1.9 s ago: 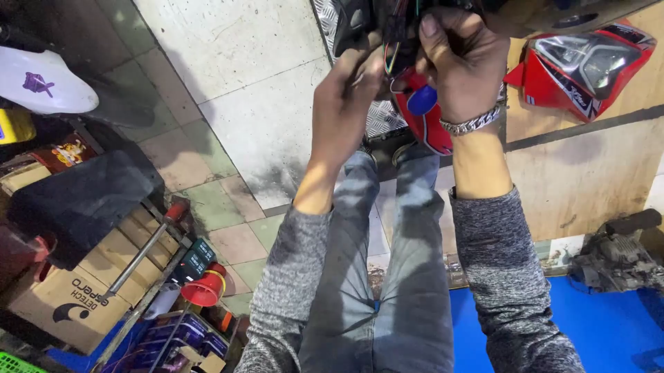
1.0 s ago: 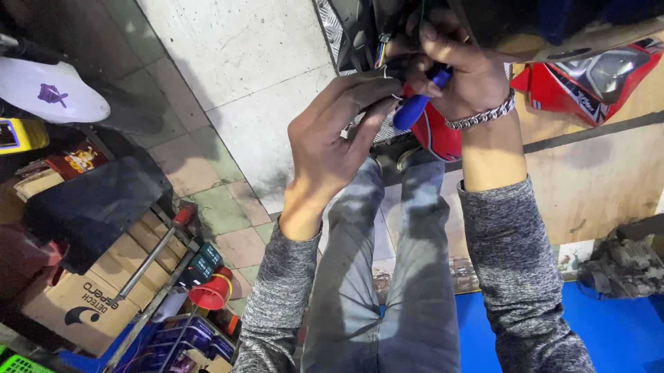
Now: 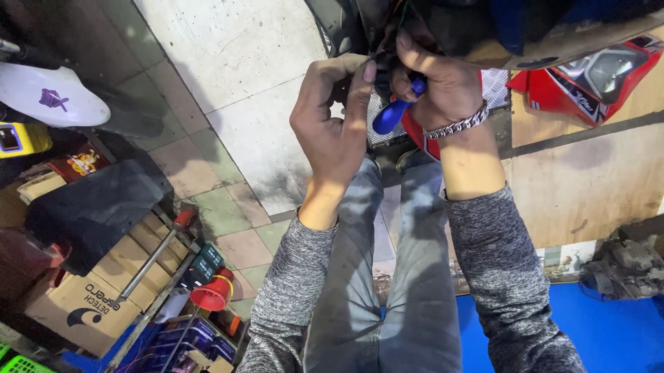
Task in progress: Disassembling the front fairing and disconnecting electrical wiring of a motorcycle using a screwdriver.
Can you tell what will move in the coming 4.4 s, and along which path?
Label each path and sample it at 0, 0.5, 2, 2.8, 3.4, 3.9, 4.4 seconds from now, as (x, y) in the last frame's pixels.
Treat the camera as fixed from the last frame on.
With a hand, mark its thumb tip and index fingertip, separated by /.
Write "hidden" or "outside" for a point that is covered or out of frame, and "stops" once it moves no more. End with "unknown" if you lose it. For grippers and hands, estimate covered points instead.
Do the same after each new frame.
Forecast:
blue-handled screwdriver: (414, 87) (412, 83) (426, 151) outside outside hidden hidden
left hand: (363, 71)/(361, 70) (381, 76)/(371, 66) (310, 136)/(305, 130) outside unknown
right hand: (400, 47)/(405, 46) (399, 43)/(394, 35) (449, 91)/(444, 94) outside unknown

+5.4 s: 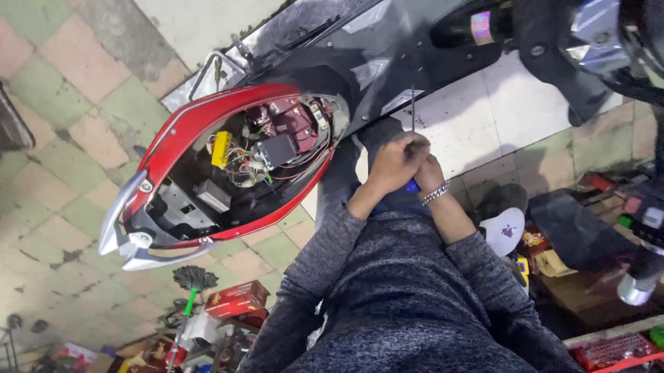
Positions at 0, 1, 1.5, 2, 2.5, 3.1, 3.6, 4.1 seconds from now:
blue-handled screwdriver: (413, 140) (160, 112) (169, 100) (194, 100) (180, 128) (160, 119) (193, 108) (289, 274)
left hand: (431, 149)/(428, 141) (113, 209)/(117, 206) (67, 214)/(68, 212) (162, 129)/(161, 132) (217, 80)/(219, 73) (219, 77)/(218, 75) (196, 116)/(195, 110) (111, 179)/(110, 171)
right hand: (402, 162)/(396, 164) (165, 119)/(179, 118) (165, 101)/(176, 104) (198, 106)/(203, 105) (183, 135)/(184, 121) (162, 124)/(167, 118) (193, 125)/(203, 121) (266, 283)/(277, 280)

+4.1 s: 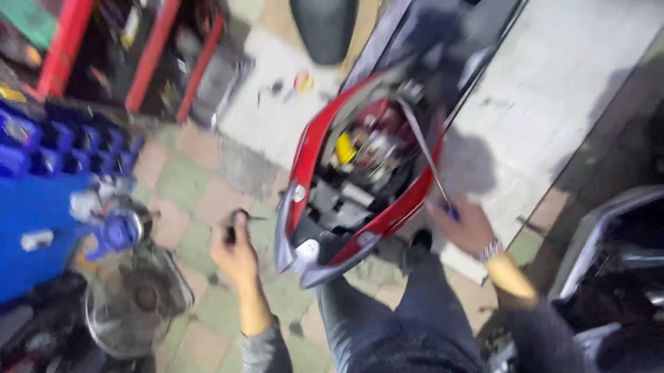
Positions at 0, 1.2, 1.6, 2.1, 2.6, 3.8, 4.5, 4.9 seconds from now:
blue-handled screwdriver: (438, 181) (515, 3) outside outside outside outside outside outside
black-headed ignition key: (241, 219) outside outside outside stops
left hand: (241, 216)/(237, 214) outside outside outside outside outside outside outside
right hand: (427, 205)/(437, 211) (503, 12)/(517, 33) outside outside outside outside outside outside

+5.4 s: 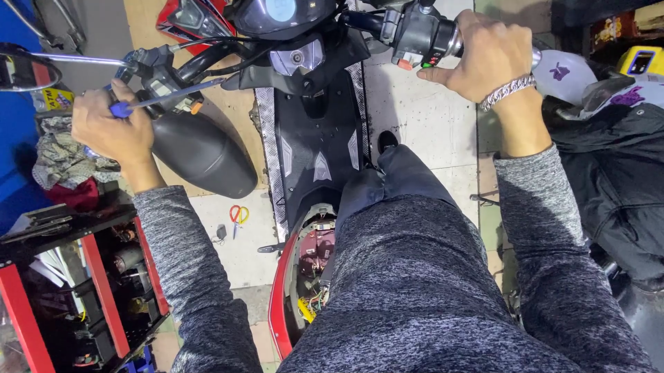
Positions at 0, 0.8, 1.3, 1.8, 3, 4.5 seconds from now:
blue-handled screwdriver: (151, 100) (154, 101) (154, 104) (245, 188) outside outside
motorcycle handlebar with speedometer and mirrors: (282, 13) (284, 16) (284, 17) (302, 6) outside hidden
left hand: (109, 82)/(120, 107) (109, 81)/(119, 109) (108, 82)/(118, 109) (220, 154)/(210, 142) outside outside
right hand: (418, 73)/(472, 41) (417, 70)/(471, 37) (415, 76)/(470, 49) (450, 103)/(467, 58) outside outside

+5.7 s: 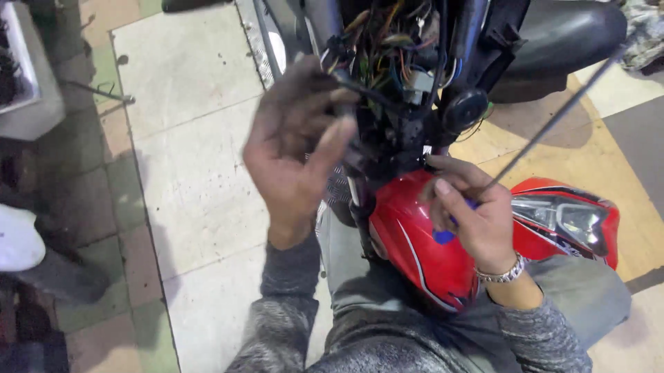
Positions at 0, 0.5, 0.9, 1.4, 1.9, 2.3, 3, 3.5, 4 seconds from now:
blue-handled screwdriver: (502, 176) (434, 116) (434, 116) (489, 102) (494, 99) (475, 106) (464, 96) (470, 91) (465, 89)
multicolored wiring bundle: (386, 50) (363, 61) (377, 71) (391, 60) (396, 50) (396, 51) (388, 47) (381, 42) (383, 45)
left hand: (347, 106)/(314, 63) (280, 3)/(269, 50) (289, 14)/(268, 49) (292, 76)/(288, 107) (401, 124)/(386, 100) (381, 105)/(382, 89) (358, 102)/(359, 92) (375, 115)/(383, 98) (394, 143)/(390, 123)
right hand: (440, 180)/(431, 157) (363, 107)/(373, 97) (365, 110)/(376, 110) (429, 111)/(424, 99) (431, 119)/(426, 106) (407, 129)/(407, 117) (386, 129)/(398, 120) (384, 108)/(404, 110) (388, 105)/(394, 89)

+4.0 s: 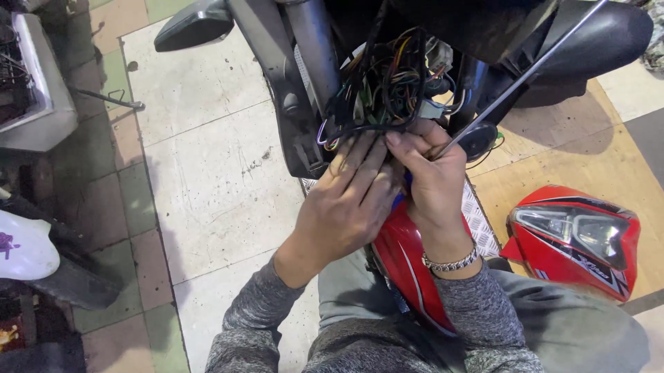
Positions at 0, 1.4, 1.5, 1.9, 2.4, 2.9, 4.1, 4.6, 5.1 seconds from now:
blue-handled screwdriver: (472, 124) (541, 144) (532, 124) (498, 87) (487, 87) (489, 68) (528, 113) (528, 143) (548, 154)
multicolored wiring bundle: (384, 88) (436, 96) (432, 96) (409, 94) (409, 89) (410, 95) (439, 95) (454, 89) (420, 82)
left hand: (397, 184)/(392, 163) (370, 84)/(366, 78) (360, 87)/(370, 71) (352, 97)/(367, 72) (371, 59)/(384, 53) (385, 44)/(383, 25) (381, 56)/(400, 35) (430, 112)/(440, 90) (393, 126)/(378, 137)
right hand: (391, 138)/(398, 121) (449, 134)/(455, 114) (452, 115)/(455, 87) (430, 85)/(421, 61) (411, 83)/(414, 53) (417, 80)/(436, 84) (470, 91)/(467, 86) (442, 142)/(443, 139) (470, 141)/(466, 115)

